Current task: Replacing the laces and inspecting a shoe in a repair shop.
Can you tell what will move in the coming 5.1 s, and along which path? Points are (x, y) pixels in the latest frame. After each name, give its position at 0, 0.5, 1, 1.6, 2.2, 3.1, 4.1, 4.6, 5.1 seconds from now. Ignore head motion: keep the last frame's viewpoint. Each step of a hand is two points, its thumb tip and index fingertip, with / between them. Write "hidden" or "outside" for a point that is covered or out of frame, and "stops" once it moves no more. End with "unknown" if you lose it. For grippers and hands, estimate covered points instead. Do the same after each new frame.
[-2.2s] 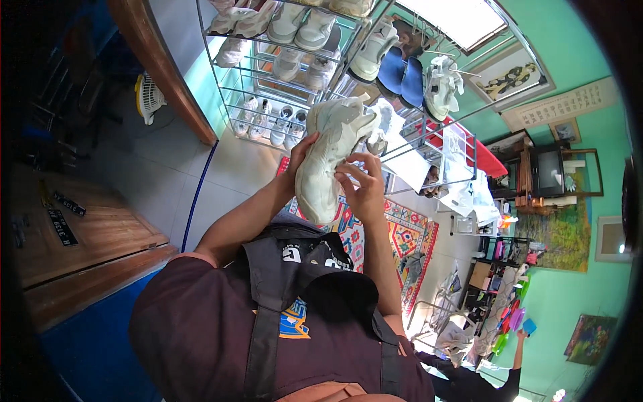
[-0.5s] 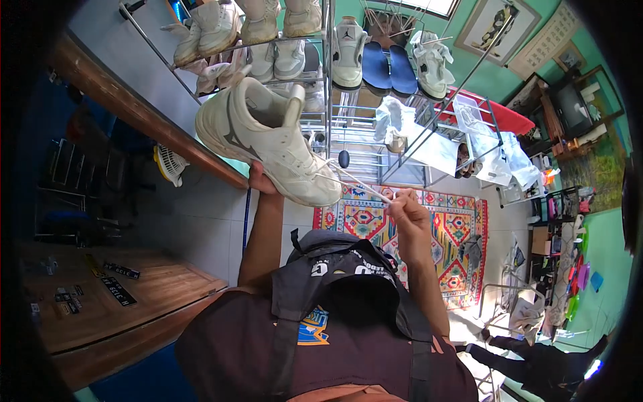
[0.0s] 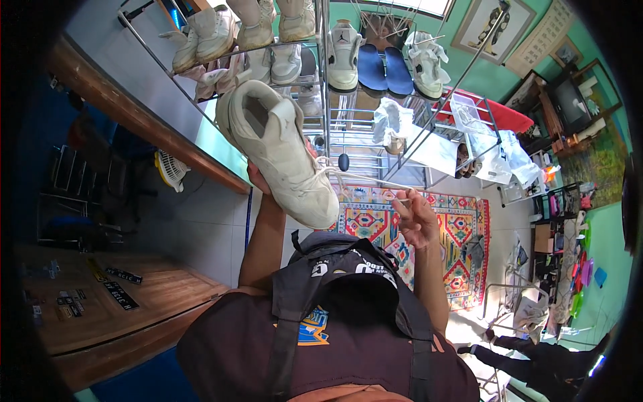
white sneaker with grey logo: (279, 153) (274, 142) (260, 133) (268, 133) (265, 143) (324, 170) (404, 165) (399, 177) (400, 178)
white shoelace: (364, 180) (377, 209) (387, 220) (369, 173) (315, 181) (334, 198) (415, 193) (414, 202) (420, 199)
left hand: (246, 163)/(287, 125) (248, 153)/(267, 122) (241, 151)/(264, 116) (243, 144)/(262, 117) (240, 147)/(263, 129) (313, 145)/(339, 155) (394, 148)/(410, 152) (387, 162)/(397, 158) (386, 164)/(403, 161)
right hand: (419, 193)/(407, 194) (423, 261)/(411, 259) (482, 305)/(460, 300) (447, 208)/(440, 219) (357, 187)/(352, 177) (337, 196)/(334, 192) (416, 196)/(416, 189) (426, 191)/(425, 192) (423, 193)/(428, 175)

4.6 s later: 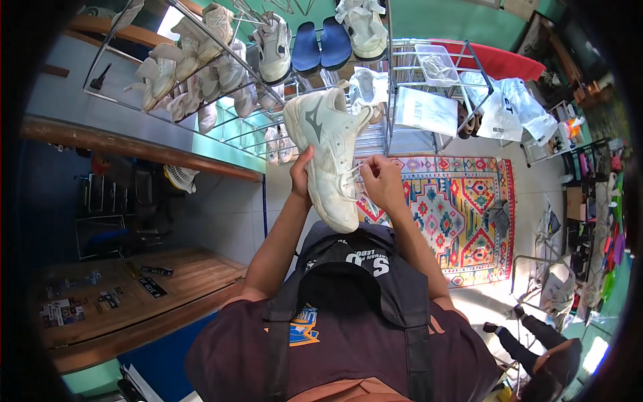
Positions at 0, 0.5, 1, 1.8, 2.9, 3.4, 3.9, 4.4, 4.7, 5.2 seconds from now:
white sneaker with grey logo: (330, 156) (327, 157) (289, 157) (241, 164) (245, 162) (253, 167) (226, 156) (207, 166) (231, 161) (239, 167)
white shoelace: (356, 179) (348, 177) (309, 167) (242, 182) (245, 181) (245, 184) (249, 185) (355, 200) (280, 184) (247, 189)
left hand: (306, 145)/(328, 135) (304, 147)/(333, 138) (264, 148)/(293, 134) (222, 156)/(245, 144) (225, 150)/(251, 142) (235, 155)/(259, 145) (208, 155)/(225, 141) (190, 168)/(203, 153) (209, 159)/(233, 146) (220, 167)/(243, 154)
right hand: (368, 165)/(369, 165) (355, 170)/(350, 150) (328, 158)/(322, 143) (250, 177)/(246, 169) (251, 179)/(247, 173) (250, 186)/(246, 181) (285, 211)/(279, 200) (508, 275)/(515, 262) (328, 194)/(327, 181) (250, 186)/(251, 185)

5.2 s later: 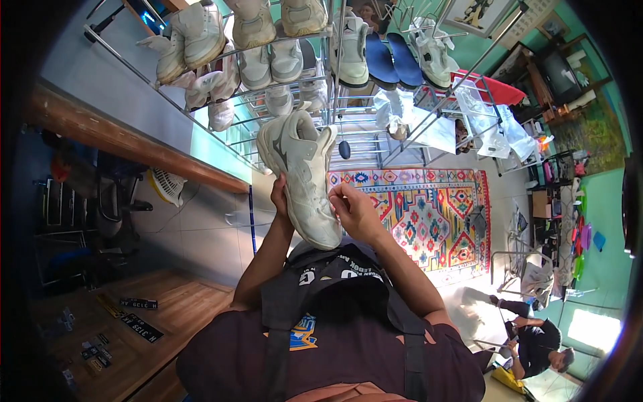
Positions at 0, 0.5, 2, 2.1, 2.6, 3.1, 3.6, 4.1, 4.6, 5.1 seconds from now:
white sneaker with grey logo: (304, 176) (306, 170) (311, 184) (305, 185) (307, 178) (312, 183) (311, 173) (293, 182) (299, 180) (355, 163)
white shoelace: (328, 203) (330, 201) (336, 216) (331, 222) (334, 208) (339, 210) (342, 204) (347, 195) (424, 163) (398, 188)
left hand: (278, 174)/(307, 159) (282, 163)/(309, 149) (285, 179)/(317, 166) (279, 178)/(309, 164) (289, 178)/(307, 164) (302, 181)/(299, 167) (304, 184)/(287, 165) (270, 168)/(306, 164) (297, 162)/(340, 168) (364, 152)/(417, 159)
right hand: (333, 200)/(334, 198) (335, 199)/(334, 190) (343, 210)/(346, 218) (351, 205)/(353, 210) (335, 213)/(337, 207) (339, 211)/(344, 209) (344, 206)/(346, 211) (376, 183)/(373, 192) (513, 131)/(508, 133) (487, 209)/(488, 211)

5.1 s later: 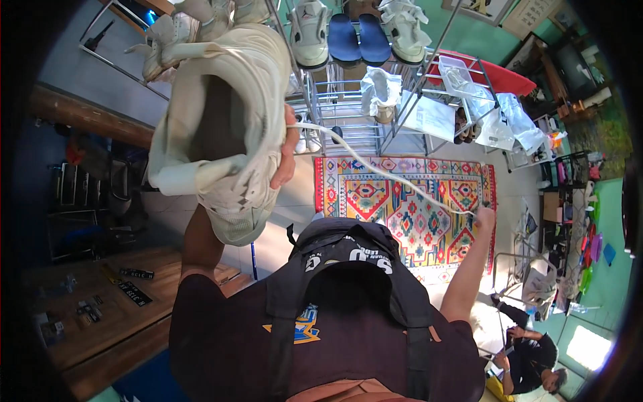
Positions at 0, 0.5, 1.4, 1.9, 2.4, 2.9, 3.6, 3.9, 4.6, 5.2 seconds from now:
white sneaker with grey logo: (226, 136) (298, 127) (325, 142) (346, 153) (364, 160) (372, 154) (369, 155) (369, 153) (367, 153) (361, 160)
white shoelace: (382, 173) (383, 144) (503, 43) (486, 37) (489, 35) (487, 31) (484, 35) (470, 59) (451, 77) (455, 75)
left hand: (240, 125)/(302, 127) (295, 114)/(346, 97) (311, 124)/(324, 115) (317, 154)/(336, 125) (343, 163)/(349, 135) (351, 157)/(357, 131) (347, 160)/(354, 132) (346, 158)/(354, 130) (347, 157)/(350, 132) (341, 165)/(352, 143)
right hand: (479, 200)/(480, 203) (394, 174)/(387, 170) (528, 18)/(520, 25) (497, 11)/(490, 17) (497, 19)/(489, 23) (493, 11)/(486, 16) (492, 19)/(485, 26) (469, 39)/(466, 46) (460, 66)/(466, 73) (452, 78)/(453, 77)

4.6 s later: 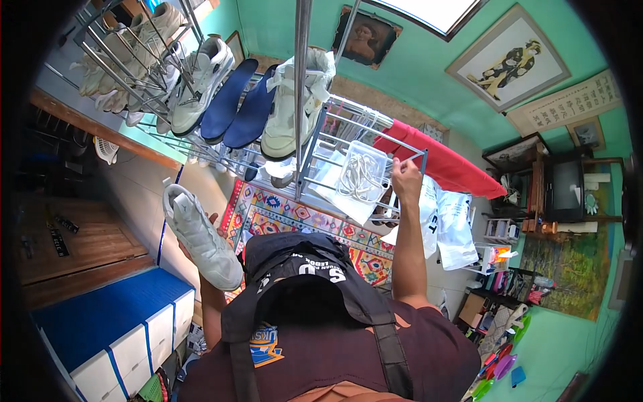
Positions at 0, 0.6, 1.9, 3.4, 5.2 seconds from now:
white sneaker with grey logo: (201, 236) (197, 238) (180, 239) (199, 234) (196, 165)
white shoelace: (362, 176) (361, 177) (364, 181) (335, 183) hidden
left hand: (176, 236)/(197, 209) (175, 238)/(200, 218) (158, 240)/(177, 214) (177, 235)/(195, 220) (53, 208)/(54, 193)
right hand: (392, 162)/(398, 171) (368, 174)/(370, 173) (396, 192)/(395, 185) (273, 201)/(257, 173) (198, 192)/(206, 190)

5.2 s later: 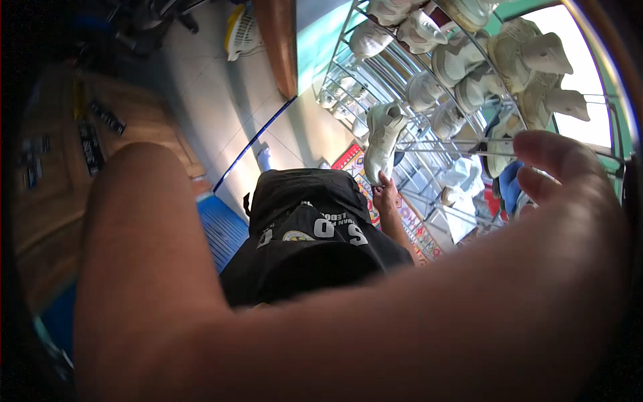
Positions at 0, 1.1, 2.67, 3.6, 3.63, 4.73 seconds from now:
white sneaker with grey logo: (383, 141) (362, 121) (396, 134) (367, 143) (367, 147) (385, 122)
pinkish-white sneaker: (370, 40) (370, 40) (370, 40) (370, 40) (370, 40) (361, 52)
left hand: (456, 262)/(475, 231) (182, 162)/(177, 167) (244, 131)/(242, 136) (330, 65)/(329, 73) (340, 59)/(338, 68) (354, 75)/(352, 80)
right hand: (379, 172)/(380, 170) (350, 144)/(360, 146) (397, 140)/(408, 145) (373, 170)/(378, 166) (372, 176)/(377, 171) (369, 159)/(377, 157)

